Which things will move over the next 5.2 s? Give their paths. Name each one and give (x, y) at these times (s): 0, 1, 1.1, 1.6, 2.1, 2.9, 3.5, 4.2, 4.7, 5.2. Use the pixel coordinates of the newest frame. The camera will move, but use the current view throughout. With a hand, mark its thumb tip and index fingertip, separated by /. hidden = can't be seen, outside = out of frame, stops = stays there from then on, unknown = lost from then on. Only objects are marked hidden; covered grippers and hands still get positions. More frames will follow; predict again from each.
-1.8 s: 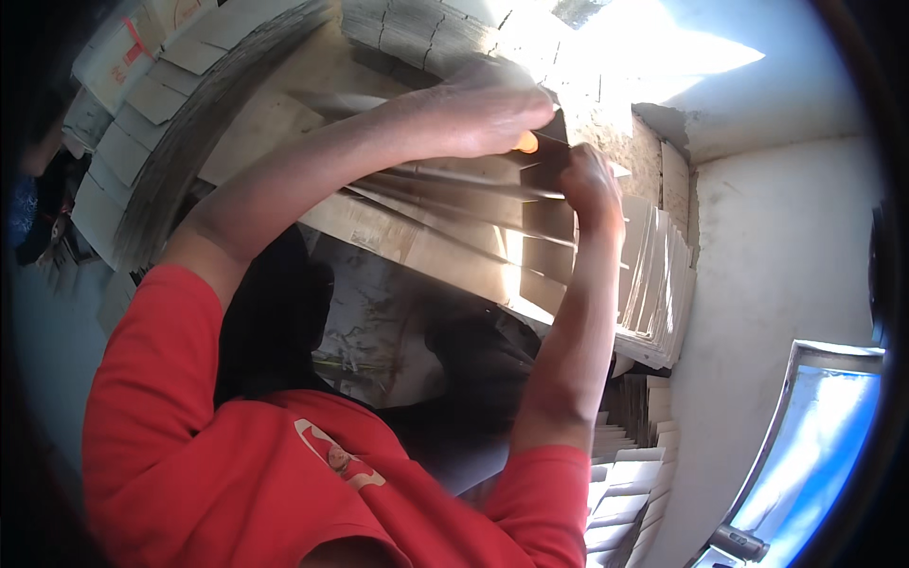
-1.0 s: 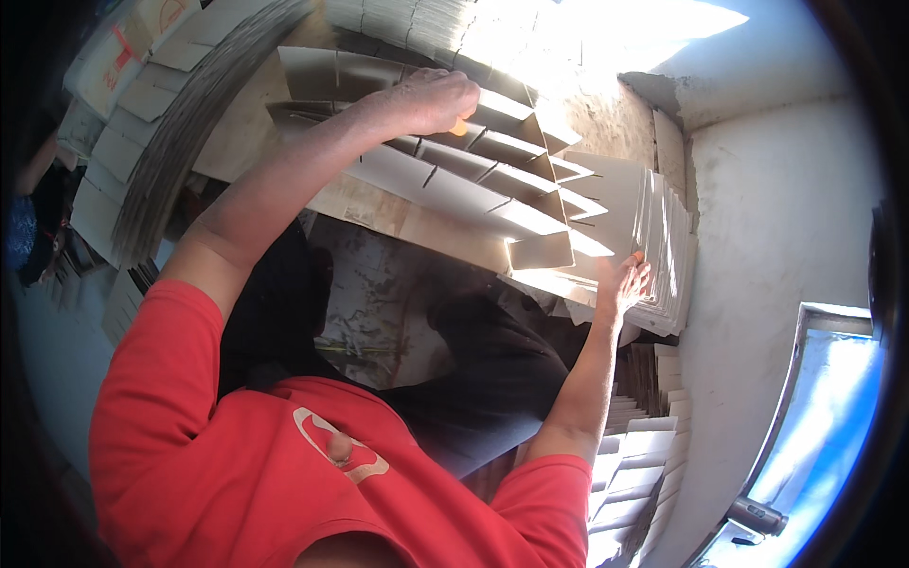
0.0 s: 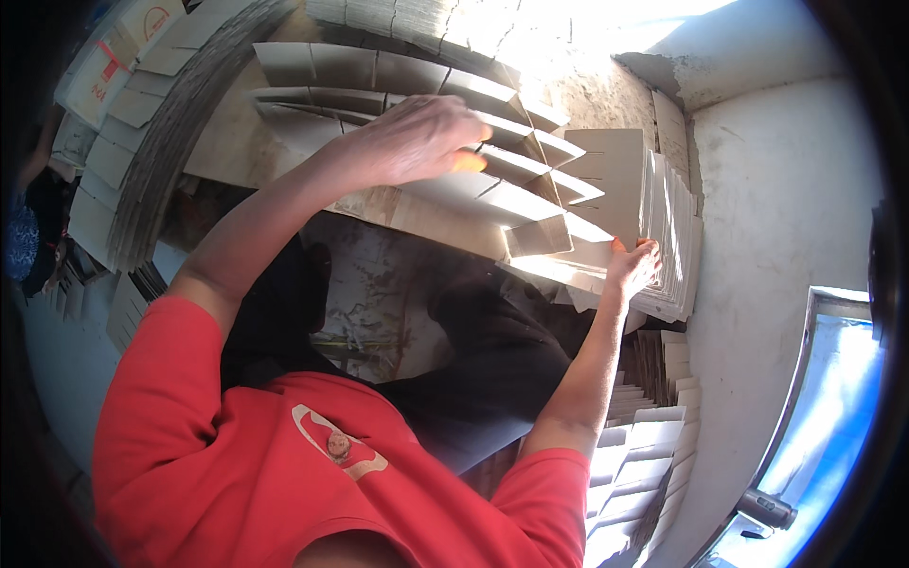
cardboard divider grid: (419, 131) (390, 138) (389, 135) (370, 128) (368, 131) (362, 125) (355, 120) (376, 121) stops
short slotted cardboard sheet: (604, 192) (624, 130) (581, 125) (542, 123) (522, 116) (496, 110) (475, 121) stops
left hand: (476, 162)/(479, 133) (418, 186)/(412, 176) (418, 185)/(419, 175) (425, 186)/(423, 177) (409, 137)/(402, 137) (403, 135)/(403, 135) (415, 131)/(424, 119) (403, 91)/(399, 84) (408, 92)/(398, 84) (398, 53)/(402, 46)
right hand: (616, 240)/(637, 245) (672, 212)/(706, 188) (638, 205)/(677, 169) (602, 190)/(639, 143) (587, 175)/(615, 128) (575, 173)/(602, 116) (520, 183)/(542, 124) (522, 198)/(541, 136) (518, 203)/(530, 139) (513, 209)/(528, 145)

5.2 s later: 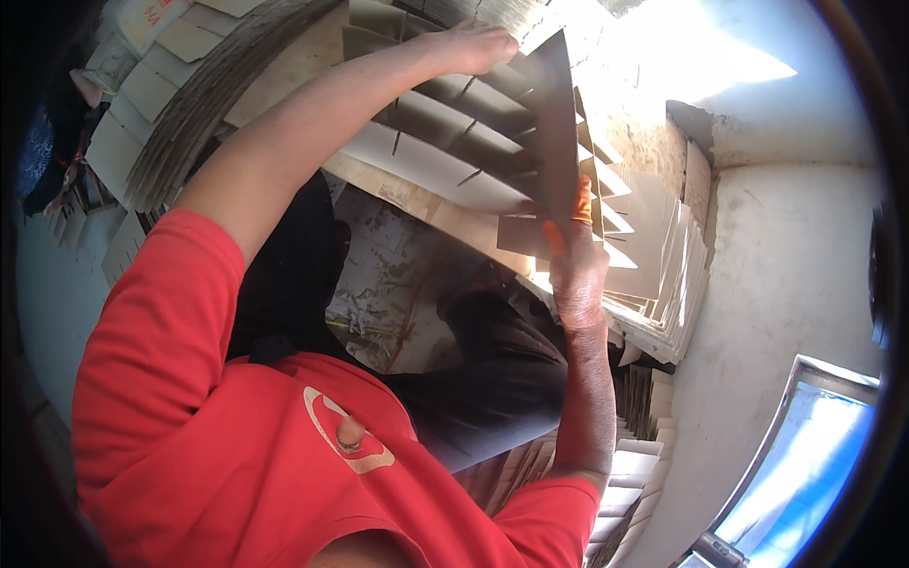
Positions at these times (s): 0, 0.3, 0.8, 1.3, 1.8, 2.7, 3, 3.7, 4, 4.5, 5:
cardboard divider grid: (447, 116) (454, 123) (482, 139) (482, 139) (434, 110) (425, 110) (422, 112) (485, 128) (485, 128) (485, 128) (427, 112)
short slotted cardboard sheet: (550, 149) (537, 158) (506, 237) stops
short slotted cardboard sheet: (642, 231) (642, 231) (642, 231) (679, 235) (583, 108) (499, 109) (481, 110) (460, 202) stops
short slotted cardboard sheet: hidden hidden hidden hidden hidden hidden hidden (637, 236) (637, 236) (684, 239) (555, 55)
left hand: (475, 54)/(483, 48) (480, 60)/(484, 54) (508, 78)/(536, 43) (412, 112)/(429, 72) (423, 166)/(435, 149) (428, 153)/(433, 149) (426, 149)/(424, 151) (403, 139)/(427, 114) (389, 145)/(419, 105) (360, 132)/(380, 89) (360, 127)/(367, 110)
right hand: (557, 232)/(587, 177) (540, 227)/(550, 175) (639, 273)/(676, 280) (687, 280)/(696, 293) (648, 210)/(683, 164) (553, 168)/(572, 117) (511, 166)/(532, 108) (614, 206)/(635, 194) (611, 263)/(654, 268) (676, 276)/(691, 283) (626, 140)/(662, 79)

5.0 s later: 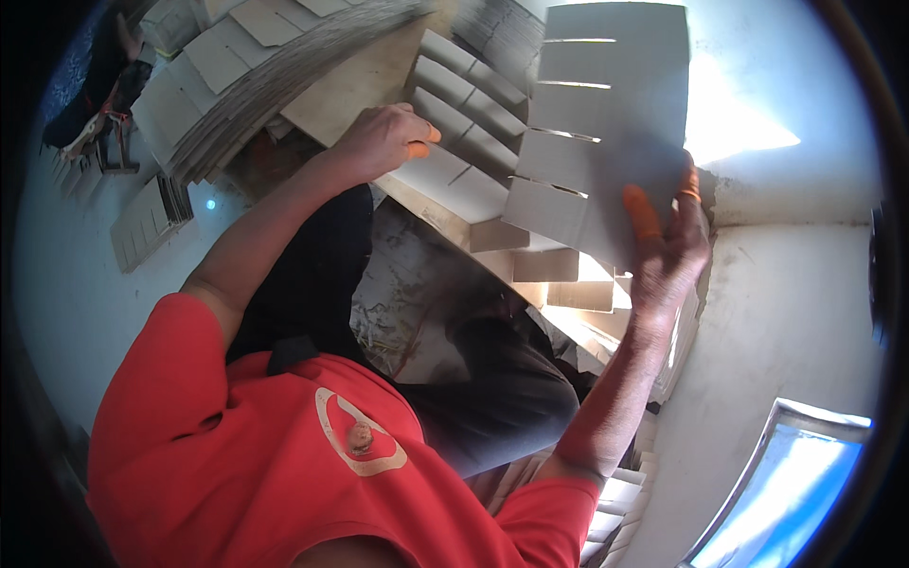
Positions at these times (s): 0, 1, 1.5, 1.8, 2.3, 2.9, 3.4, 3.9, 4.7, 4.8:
cardboard divider grid: (476, 149) (469, 146) (483, 156) (501, 161) (494, 148) (294, 9) (265, 22) (257, 36) hidden hidden
short slotted cardboard sheet: (544, 264) (544, 264) (544, 264) (535, 248) (520, 222) hidden hidden hidden hidden hidden
short slotted cardboard sheet: (500, 234) (500, 234) (500, 234) (500, 234) (480, 187) hidden hidden hidden hidden hidden
short slotted cardboard sheet: (608, 128) (530, 112) (480, 116) (472, 145) (456, 151) hidden hidden hidden hidden hidden
short slotted cardboard sheet: hidden hidden hidden hidden hidden (618, 282) (618, 282) (647, 282) (715, 225) (710, 219)
left hand: (423, 153)/(431, 138) (434, 154)/(439, 146) (439, 153)/(446, 143) (443, 154)/(449, 141) (472, 125)/(521, 87) (334, 36)/(341, 10) (329, 60)/(331, 30) (431, 107)/(420, 98) (615, 120)/(632, 93) (620, 127)/(637, 105)
right hand: (651, 203)/(685, 158) (567, 148)/(598, 104) (497, 166)/(503, 124) (481, 191)/(490, 137) (573, 194)/(599, 183) (653, 234)/(687, 224) (634, 308)/(651, 313) (666, 311)/(674, 315) (696, 272)/(689, 270) (691, 259)/(677, 265)

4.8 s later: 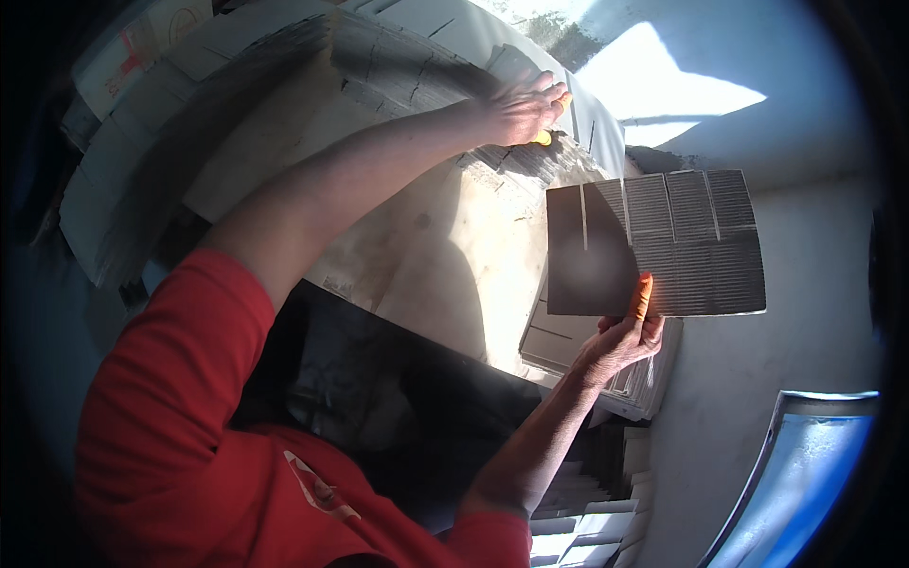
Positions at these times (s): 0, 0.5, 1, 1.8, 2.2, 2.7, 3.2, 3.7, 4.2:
short slotted cardboard sheet: (656, 244) (632, 232) (640, 232) (643, 229) (641, 224) (619, 211) (622, 220) (633, 210) (631, 202)
long slotted cardboard strip: (497, 45) (489, 58) (452, 63) (426, 87) (403, 172) (429, 227) (427, 230) (422, 247) (414, 266)
long slotted cardboard strip: hidden hidden hidden hidden hidden (497, 65) (498, 83) (425, 118) (414, 129)
left hand: (543, 128)/(559, 97) (535, 105)/(539, 103) (527, 129)/(530, 124) (510, 169)/(500, 168) (478, 259)/(479, 259) (531, 116)/(540, 101) (537, 127)/(534, 122) (492, 188)/(494, 185) (487, 189)/(497, 182)
right hand: (647, 282)/(629, 291) (621, 266)/(612, 269) (621, 260)/(616, 261) (614, 263)/(613, 263) (599, 257)/(598, 258) (580, 243)/(573, 255) (586, 248)/(578, 262) (582, 242)/(571, 253) (581, 252)/(573, 268)

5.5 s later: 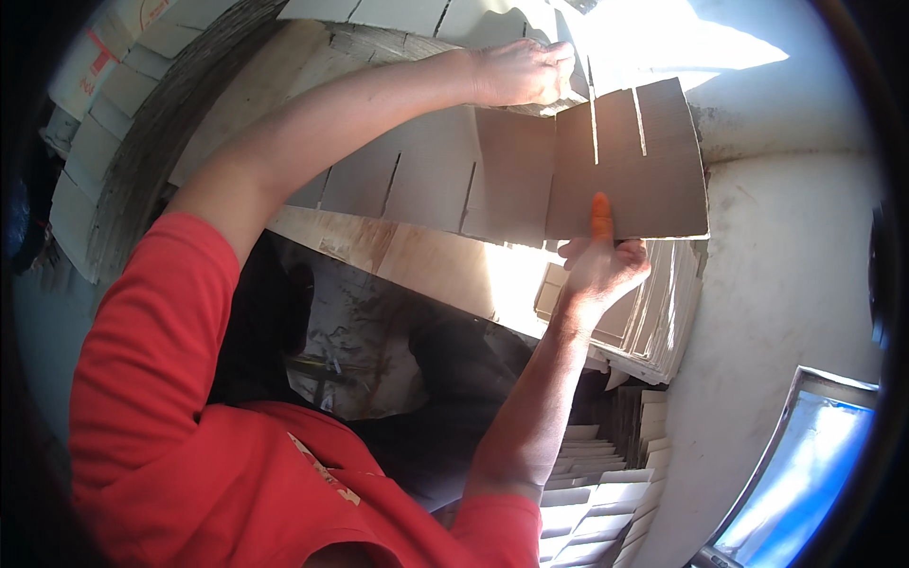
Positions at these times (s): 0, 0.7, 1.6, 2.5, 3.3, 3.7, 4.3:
short slotted cardboard sheet: (628, 168) (642, 164) (620, 159) (631, 171) (639, 174) (602, 174) (520, 220)
long slotted cardboard strip: hidden (415, 216) (431, 238) (426, 245) (420, 255) (426, 306) (380, 271)
long slotted cardboard strip: (412, 170) (407, 199) (423, 228) (422, 227) (418, 234) (428, 218) (440, 199)
long slotted cardboard strip: (433, 20) (430, 66) (438, 165) (443, 171) (437, 201) (430, 199) (419, 196)
long slotted cardboard strip: hidden hidden (495, 16) (435, 19) (420, 48) (371, 129) (362, 127)
left hand: (547, 87)/(540, 81) (520, 142)/(519, 140) (558, 56)/(554, 51) (536, 77)/(551, 71) (543, 133)/(554, 128) (520, 210)/(518, 211) (431, 141)/(429, 123)
right hand: (608, 194)/(597, 202) (608, 198)/(609, 197) (596, 207)/(589, 227) (603, 218)/(593, 230) (603, 231)/(595, 237) (592, 233)/(584, 247) (587, 180)/(591, 174)

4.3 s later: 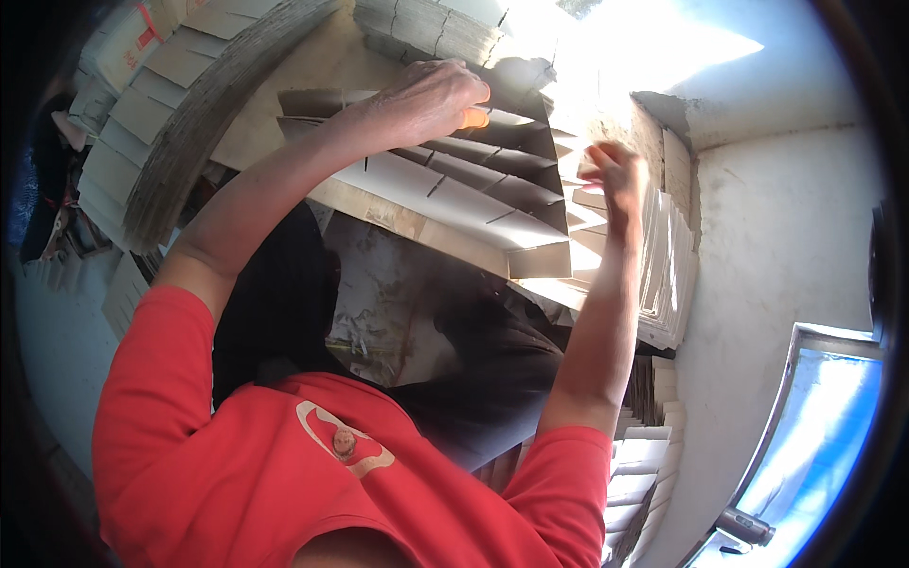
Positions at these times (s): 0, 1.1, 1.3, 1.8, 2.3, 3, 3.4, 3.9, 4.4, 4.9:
short slotted cardboard sheet: (551, 185) (567, 199) stops
long slotted cardboard strip: (433, 192) (433, 192) (433, 192) (442, 233) (411, 200) stops
long slotted cardboard strip: (440, 160) (440, 160) (440, 160) (440, 160) (453, 177) (420, 161) stops
long slotted cardboard strip: (469, 146) (469, 146) (469, 146) (469, 146) (469, 146) (420, 134) (433, 131) (433, 131) (433, 131) (425, 129)
long slotted cardboard strip: (426, 106) (407, 106) (407, 106) (407, 106) (407, 106) (407, 106) (390, 82) (392, 77) (407, 76) (393, 78)
short slotted cardboard sheet: (604, 241) (632, 223) (682, 221) (589, 167) (583, 166) (552, 159) (543, 157) (519, 159) (530, 162) (511, 164)
left hand: (481, 121)/(478, 107) (480, 176)/(489, 143) (445, 192)/(454, 166) (441, 208)/(446, 202) (443, 164)/(438, 157) (460, 153)/(446, 144) (437, 89)/(436, 85) (436, 83)/(436, 82) (460, 98)/(454, 89) (447, 117)/(436, 109)
right hand: (598, 159)/(600, 156) (637, 265)/(655, 272) (685, 262)/(699, 264) (635, 242)/(670, 202) (625, 237)/(659, 195) (590, 228)/(620, 175) (581, 234)/(612, 180) (545, 239)/(569, 176) (541, 236)/(554, 186) (524, 239)/(541, 178)

